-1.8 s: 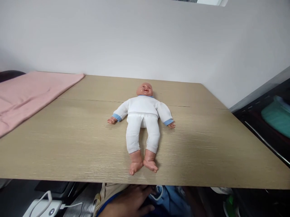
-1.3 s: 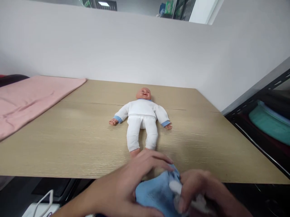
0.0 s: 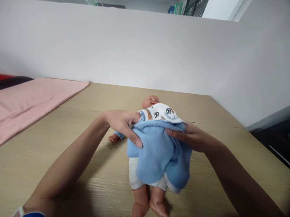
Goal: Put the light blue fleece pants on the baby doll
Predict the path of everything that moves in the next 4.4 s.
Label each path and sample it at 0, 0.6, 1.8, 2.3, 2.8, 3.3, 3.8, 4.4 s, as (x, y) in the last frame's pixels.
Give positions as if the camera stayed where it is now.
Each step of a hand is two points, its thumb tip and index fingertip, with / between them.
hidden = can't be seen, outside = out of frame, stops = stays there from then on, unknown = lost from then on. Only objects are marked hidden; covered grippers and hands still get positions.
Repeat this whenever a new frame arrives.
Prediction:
light blue fleece pants: (159, 145) (161, 148) (161, 211) (154, 214) (153, 215) (151, 198) (151, 179) (160, 195)
left hand: (144, 149)/(134, 143) (132, 149)/(138, 143) (141, 189)/(137, 167) (131, 200)/(129, 186) (131, 198)/(130, 182) (130, 189)/(133, 169) (132, 179)/(139, 154) (161, 185)/(157, 163)

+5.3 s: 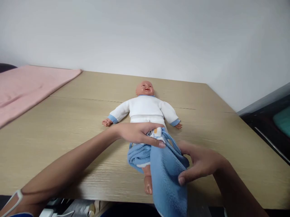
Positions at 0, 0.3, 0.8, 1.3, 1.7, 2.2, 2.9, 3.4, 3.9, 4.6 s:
light blue fleece pants: (162, 164) (164, 163) (162, 153) (159, 149) (158, 145) (163, 145) (172, 168) (167, 171) (162, 164) (158, 154)
left hand: (166, 149)/(162, 143) (155, 172)/(156, 163) (167, 140)/(166, 145) (152, 156)/(158, 147) (158, 147)/(155, 144) (169, 159)/(172, 150) (157, 161)/(158, 154) (152, 165)/(162, 151) (164, 162)/(162, 147) (160, 161)/(161, 152)
right hand: (179, 180)/(173, 164) (177, 146)/(165, 140) (181, 155)/(170, 147) (180, 157)/(162, 145) (178, 145)/(174, 151) (172, 140)/(169, 131) (177, 176)/(180, 169) (175, 179)/(176, 170) (166, 170)/(173, 159) (171, 159)/(168, 148)

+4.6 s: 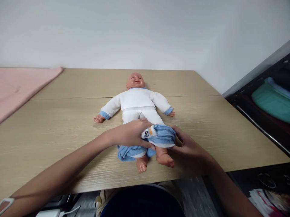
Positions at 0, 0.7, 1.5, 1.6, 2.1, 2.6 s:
light blue fleece pants: (153, 140) (145, 137) (143, 124) (143, 124) (141, 120) (144, 122)
left hand: (155, 146)/(155, 138) (132, 137)/(129, 136) (131, 110)/(129, 113) (130, 111)/(127, 112) (131, 102)/(127, 104) (124, 109)/(124, 110)
right hand: (165, 143)/(162, 134) (156, 117)/(157, 117) (150, 102)/(151, 104) (148, 104)/(151, 106) (149, 98)/(152, 103) (159, 105)/(153, 105)

